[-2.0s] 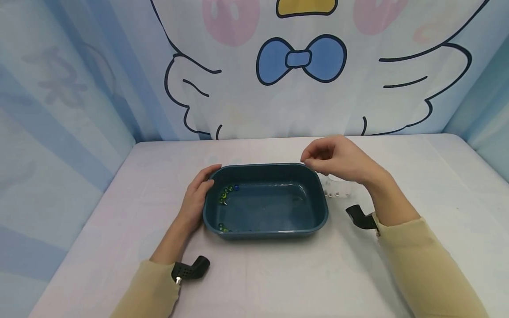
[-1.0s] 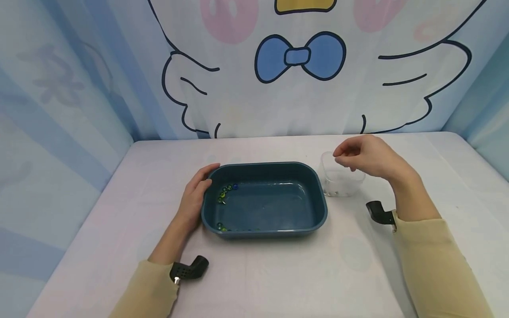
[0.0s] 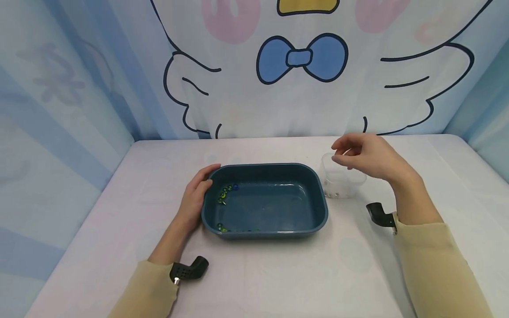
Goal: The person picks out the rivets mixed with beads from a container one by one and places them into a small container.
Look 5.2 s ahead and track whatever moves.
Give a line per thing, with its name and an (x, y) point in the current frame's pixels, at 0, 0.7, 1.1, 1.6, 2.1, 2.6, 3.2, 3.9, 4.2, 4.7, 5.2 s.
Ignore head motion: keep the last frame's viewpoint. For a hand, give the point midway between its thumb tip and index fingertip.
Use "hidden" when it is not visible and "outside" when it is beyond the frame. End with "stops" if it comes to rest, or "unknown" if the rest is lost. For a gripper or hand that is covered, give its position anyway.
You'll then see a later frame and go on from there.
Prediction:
right hand: (334, 155) (319, 151) (307, 148) (290, 146) (270, 151) (249, 165) (239, 180) (232, 189) (232, 194) (230, 201) (229, 203)

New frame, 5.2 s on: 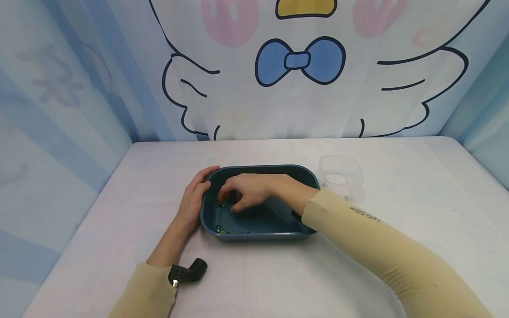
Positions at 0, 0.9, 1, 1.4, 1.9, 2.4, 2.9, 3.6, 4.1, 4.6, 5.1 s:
small silver rivet: hidden hidden hidden hidden hidden hidden (239, 195) (237, 183) (243, 170) (276, 154) (307, 156)
right hand: (227, 205) (236, 207) (237, 208) (240, 207) (244, 205) (243, 203) (241, 194) (241, 184) (247, 172) (278, 156) (309, 157)

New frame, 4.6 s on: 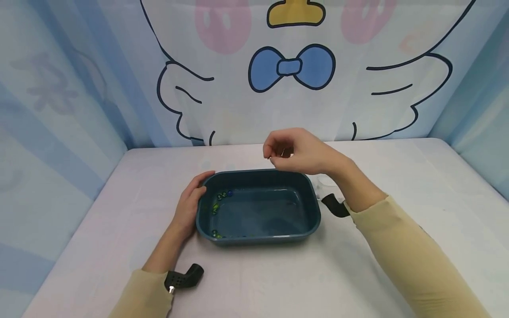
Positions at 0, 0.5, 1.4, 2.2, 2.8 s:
small silver rivet: (269, 158) (300, 159) (331, 163) hidden hidden
right hand: (271, 160) (301, 161) (331, 164) (334, 165) (336, 165)

